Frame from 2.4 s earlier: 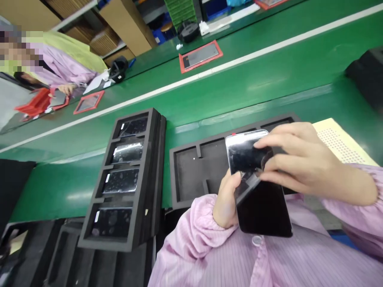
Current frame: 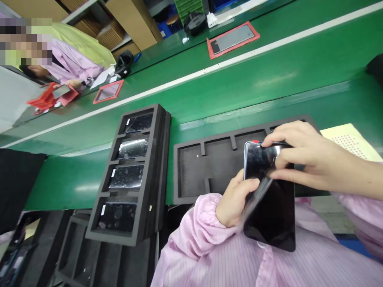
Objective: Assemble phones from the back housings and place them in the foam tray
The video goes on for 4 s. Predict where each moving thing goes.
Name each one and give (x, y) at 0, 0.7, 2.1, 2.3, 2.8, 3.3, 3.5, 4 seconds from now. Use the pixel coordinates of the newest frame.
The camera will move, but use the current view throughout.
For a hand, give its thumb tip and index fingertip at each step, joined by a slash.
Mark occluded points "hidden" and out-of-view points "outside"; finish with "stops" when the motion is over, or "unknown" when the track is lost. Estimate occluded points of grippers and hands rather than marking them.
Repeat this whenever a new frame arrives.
blue-edged smartphone: (269, 195) (276, 148) hidden hidden (239, 163) stops
blue-edged smartphone: hidden (230, 182) (238, 196) (240, 198) (221, 188) (216, 169) (196, 154) hidden
blue-edged smartphone: hidden hidden hidden hidden hidden (180, 193) (201, 202) (197, 193)
left hand: (263, 180)/(263, 169) (225, 176)/(223, 169) (228, 173)/(237, 171) (229, 177)/(239, 172) (205, 174)/(214, 168) (178, 194)/(179, 184) (202, 204)/(206, 188) (192, 185)/(199, 184)
right hand: (271, 171)/(282, 171) (281, 141)/(277, 139) (267, 171)/(243, 188) (245, 181)/(252, 178) (229, 162)/(238, 160) (220, 162)/(229, 163) (199, 157)/(201, 156) (217, 215)/(205, 222)

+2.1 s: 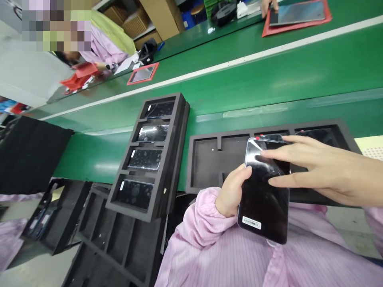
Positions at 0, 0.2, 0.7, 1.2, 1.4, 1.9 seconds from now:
blue-edged smartphone: (264, 190) (266, 193) (245, 180) (233, 163) (221, 143) hidden
blue-edged smartphone: hidden hidden hidden (200, 180) (223, 191) (222, 181)
left hand: (255, 166)/(263, 166) (257, 169)/(265, 168) (231, 164)/(238, 160) (199, 180)/(198, 171) (224, 193)/(226, 179) (216, 173)/(222, 173)
right hand: (302, 168)/(271, 183) (276, 176)/(279, 175) (256, 156)/(262, 156) (239, 157)/(249, 159) (225, 147)/(225, 147) (247, 203)/(229, 209)

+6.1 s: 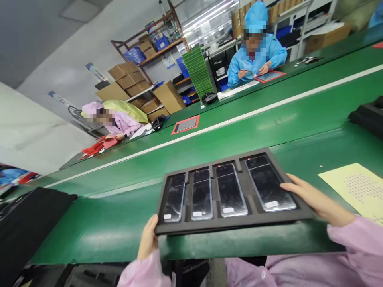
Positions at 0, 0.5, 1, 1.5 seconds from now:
black foam tray: (227, 193) (277, 198) stops
blue-edged smartphone: (174, 198) (208, 209) (210, 206) (211, 204)
blue-edged smartphone: (202, 194) (244, 205) (244, 205) (240, 199)
blue-edged smartphone: (230, 190) (281, 197) (281, 197) (277, 193)
blue-edged smartphone: (269, 183) (321, 181) (328, 183) (320, 179)
left hand: (160, 212)/(160, 218) (218, 206)/(207, 194) unknown
right hand: (281, 181)/(275, 178) (305, 180)/(305, 169) (330, 167)/(323, 160) (279, 187)/(267, 172)

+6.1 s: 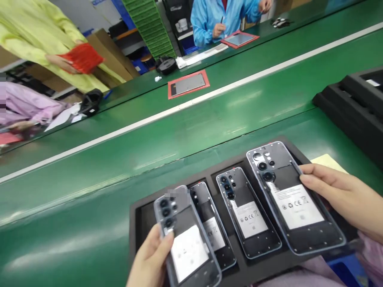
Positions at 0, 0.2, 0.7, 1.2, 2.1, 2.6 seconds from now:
blue-edged smartphone: (187, 238) (202, 237) (208, 241) (250, 265) outside (262, 241)
blue-edged smartphone: (212, 225) (219, 227) (215, 236) (237, 259) outside (264, 230)
blue-edged smartphone: (248, 212) (248, 212) (241, 227) (258, 251) outside (278, 242)
blue-edged smartphone: (293, 198) (252, 208) (247, 219) (268, 263) outside (281, 234)
left hand: (182, 226)/(180, 217) (198, 230)/(192, 222) (203, 222)/(198, 209) outside/(233, 198) outside (222, 190)/(245, 186)
right hand: (294, 178)/(293, 181) (260, 196)/(262, 196) (239, 205)/(238, 198) (265, 247)/(262, 173) (284, 284)/(271, 248) (266, 261)/(254, 206)

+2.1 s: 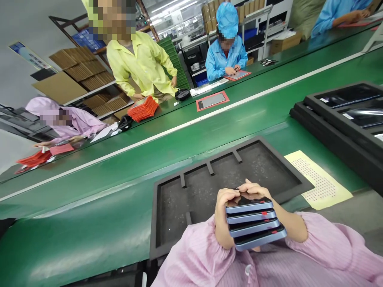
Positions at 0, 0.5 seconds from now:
blue-edged smartphone: (259, 238) (234, 185)
blue-edged smartphone: (255, 226) (238, 184)
blue-edged smartphone: (252, 216) (242, 182)
blue-edged smartphone: (249, 203) (245, 180)
left hand: (253, 228)/(236, 199) (212, 155)/(227, 159)
right hand: (246, 208)/(242, 194) (234, 192)/(232, 170)

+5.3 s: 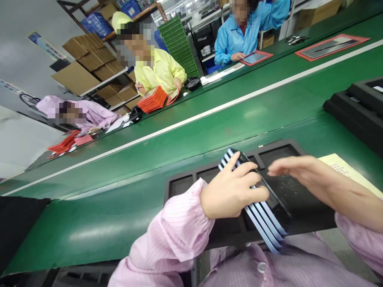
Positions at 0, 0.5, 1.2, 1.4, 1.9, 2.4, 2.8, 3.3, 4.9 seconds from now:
blue-edged smartphone: (248, 209) (241, 197) (239, 195) (240, 195) (239, 196) (238, 196) (240, 197) (256, 195) hidden
blue-edged smartphone: (253, 205) (246, 196) (244, 193) (245, 194) (244, 195) (244, 195) (246, 195) (260, 192) hidden
blue-edged smartphone: (256, 201) (253, 195) (249, 192) (251, 193) (250, 193) (249, 193) (251, 194) (264, 191) hidden
blue-edged smartphone: (261, 197) (258, 194) (255, 191) (257, 191) (255, 192) (255, 192) (257, 192) (267, 190) (252, 219)
left hand: (251, 192)/(261, 196) (232, 181)/(231, 153) (236, 172)/(234, 156) (239, 171)/(234, 157) (238, 169)/(234, 160) (240, 177)/(234, 158) (243, 179)/(234, 156) (285, 240)/(256, 221) (234, 206)/(245, 200)
right hand: (298, 178)/(272, 170) (238, 162)/(233, 159) (243, 170)/(234, 159) (243, 167)/(236, 161) (240, 165)/(237, 162) (243, 176)/(235, 161) (242, 177)/(235, 158) (239, 182)/(241, 152) (253, 209)/(258, 207)

